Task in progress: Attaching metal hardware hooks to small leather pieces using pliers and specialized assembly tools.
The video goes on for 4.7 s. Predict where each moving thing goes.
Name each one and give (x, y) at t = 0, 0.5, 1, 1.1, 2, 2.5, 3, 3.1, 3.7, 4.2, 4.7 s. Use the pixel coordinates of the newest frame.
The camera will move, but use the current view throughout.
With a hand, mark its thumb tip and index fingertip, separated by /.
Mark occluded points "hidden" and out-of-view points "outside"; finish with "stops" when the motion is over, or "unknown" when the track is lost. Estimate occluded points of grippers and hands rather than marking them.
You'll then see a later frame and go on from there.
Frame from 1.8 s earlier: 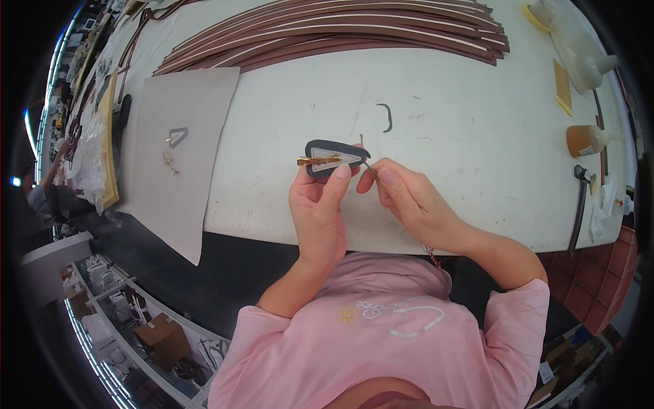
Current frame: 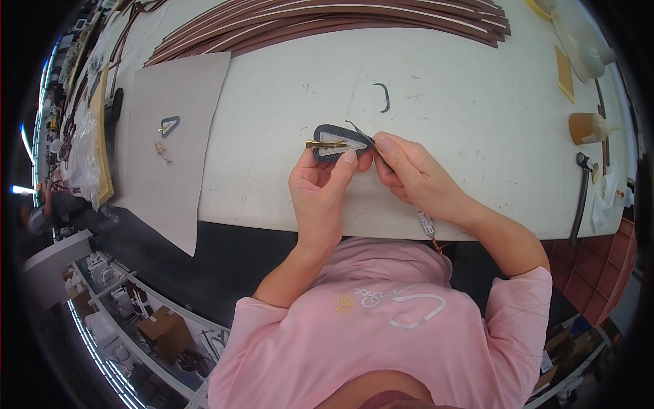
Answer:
triangular dark leather piece with gold clip: hidden (337, 142) (337, 143) (337, 142) (337, 143) (338, 145) (316, 139) (310, 137) (349, 157) stops
right hand: (382, 140)/(372, 174) (383, 141)/(373, 175) (383, 140)/(373, 176) (383, 139)/(373, 175) (385, 140)/(375, 175) (387, 144)/(380, 178) (396, 145)/(385, 179) (400, 147)/(384, 180) (392, 152)/(378, 186) (389, 154)/(380, 188) (390, 148)/(377, 185)

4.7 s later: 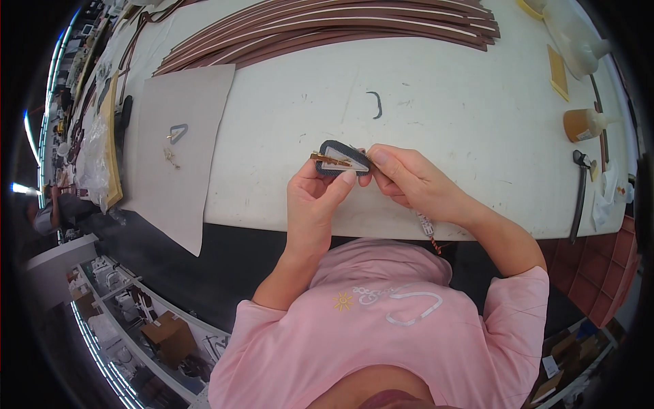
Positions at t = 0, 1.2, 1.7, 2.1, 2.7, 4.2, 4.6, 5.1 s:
triangular dark leather piece with gold clip: (340, 160) (321, 156) (317, 151) (313, 149) (260, 148) (207, 180) stops
triangular dark leather piece with gold clip: (178, 132) (178, 132) (178, 132) (178, 132) (178, 132) (349, 122) (396, 102) (386, 118)
red-handled thread snips with braided cord: (377, 167) (388, 144) (394, 143) (403, 133) (391, 112) (393, 105) (443, 101) (425, 112)
thin dark leather trimming: hidden (351, 154) (359, 149) (360, 135) (360, 114) stops
left hand: (353, 175)/(351, 156) (334, 168)/(333, 148) (324, 165)/(327, 149) (325, 162)/(326, 147) (265, 156)/(268, 148) (292, 113)/(307, 98) (346, 87)/(353, 77) (371, 114)/(367, 120)
right hand: (378, 151)/(368, 186) (387, 135)/(375, 162) (370, 165)/(361, 160) (382, 143)/(382, 129) (389, 115)/(387, 109) (377, 117)/(373, 130) (415, 115)/(418, 119) (403, 125)/(404, 128)

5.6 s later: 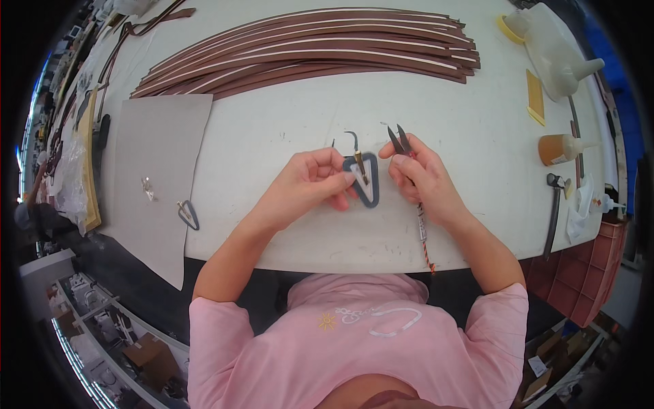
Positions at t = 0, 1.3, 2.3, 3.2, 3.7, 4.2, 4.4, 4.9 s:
triangular dark leather piece with gold clip: (362, 178) (343, 200) (357, 197) (348, 193) (344, 197) stops
red-handled thread snips with braided cord: (403, 146) (368, 181) (389, 168) (368, 190) (363, 195) stops
left hand: (353, 177)/(347, 183) (342, 217)/(340, 179) (348, 199)/(354, 192) (338, 197)/(326, 205) (336, 202)/(323, 207) stops
right hand: (394, 158)/(386, 161) (361, 197)/(369, 190) (370, 190)/(375, 184) (375, 184)/(364, 209) (370, 186)/(365, 210) unknown

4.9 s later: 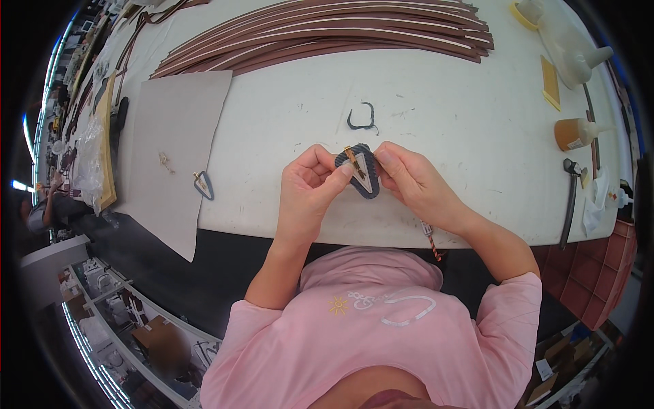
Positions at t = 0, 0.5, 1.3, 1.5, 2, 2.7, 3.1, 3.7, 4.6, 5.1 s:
triangular dark leather piece with gold clip: (359, 169) (358, 167) (359, 170) (356, 171) (354, 173) (349, 178) (343, 188) (347, 193) (366, 176) (368, 172)
red-handled thread snips with braided cord: (377, 161) (375, 160) (378, 163) (376, 162) (376, 164) (373, 166) (371, 175) (385, 174) (400, 152) (401, 147)
left hand: (350, 167)/(337, 173) (349, 166)/(335, 174) (349, 167)/(336, 175) (348, 169)/(334, 177) (346, 170)/(329, 178) (341, 173)/(326, 179) (338, 182)/(320, 184) (339, 189)/(324, 187) (359, 171)/(356, 170) (359, 168)/(356, 171)
right hand: (382, 154)/(382, 179) (380, 154)/(379, 178) (380, 155)/(379, 180) (380, 156)/(379, 181) (378, 157)/(380, 184) (378, 157)/(380, 187) (375, 166)/(382, 195) (364, 189)/(370, 190) (375, 169)/(382, 167) (375, 165)/(381, 165)

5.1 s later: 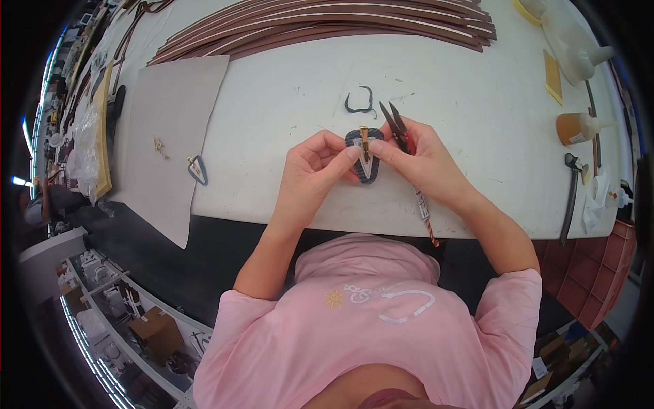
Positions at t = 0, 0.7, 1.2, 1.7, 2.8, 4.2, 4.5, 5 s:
triangular dark leather piece with gold clip: (365, 154) (357, 146) (357, 151) (361, 154) (362, 158) (368, 163) (365, 160) (332, 152)
red-handled thread snips with braided cord: (400, 130) (394, 135) (395, 133) (401, 130) (400, 134) (405, 134) (406, 131) (365, 157)
left hand: (356, 150)/(353, 153) (347, 146)/(344, 151) (350, 149)/(351, 146) (351, 151)/(354, 146) (348, 151)/(349, 149) (355, 168)/(358, 146) (355, 167)/(356, 142) (323, 158)/(319, 135)
right hand: (372, 147)/(379, 148) (367, 158)/(376, 155) (367, 155)/(373, 149) (372, 148)/(373, 142) (381, 146)/(380, 154) (381, 149)/(387, 159) (382, 145)/(385, 157) (374, 155)/(360, 177)

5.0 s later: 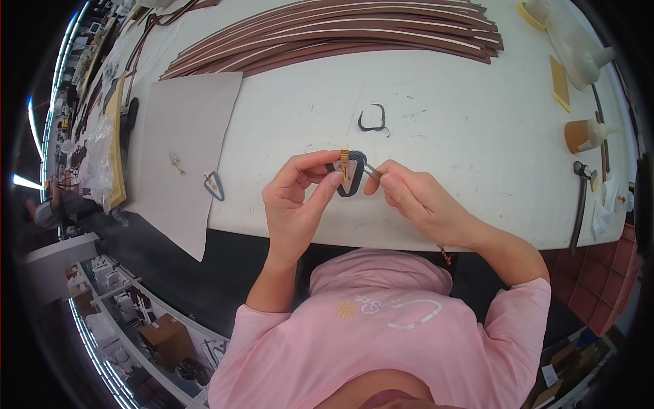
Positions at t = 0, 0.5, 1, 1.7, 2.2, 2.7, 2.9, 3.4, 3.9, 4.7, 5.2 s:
triangular dark leather piece with gold clip: (346, 172) (360, 176) (350, 174) (358, 181) (357, 181) (357, 183) (358, 183) (357, 184) (356, 187) (352, 188) (350, 183)
left hand: (338, 178)/(334, 155) (351, 182)/(347, 159) (342, 179)/(337, 158) (350, 186)/(348, 165) (350, 186)/(347, 161) (346, 183)/(345, 172) (343, 182)/(344, 175) (344, 175)/(346, 173) (345, 178)/(344, 174) (341, 179)/(339, 177) (339, 180)/(340, 174)
right hand: (388, 176)/(374, 196) (393, 165)/(382, 194) (394, 167)/(384, 199) (392, 166)/(384, 204) (392, 165)/(387, 202) (391, 167)/(390, 203) (392, 167)/(391, 204) (390, 173)/(394, 207) (391, 176)/(396, 210) (391, 179)/(398, 209) (392, 183)/(390, 207)

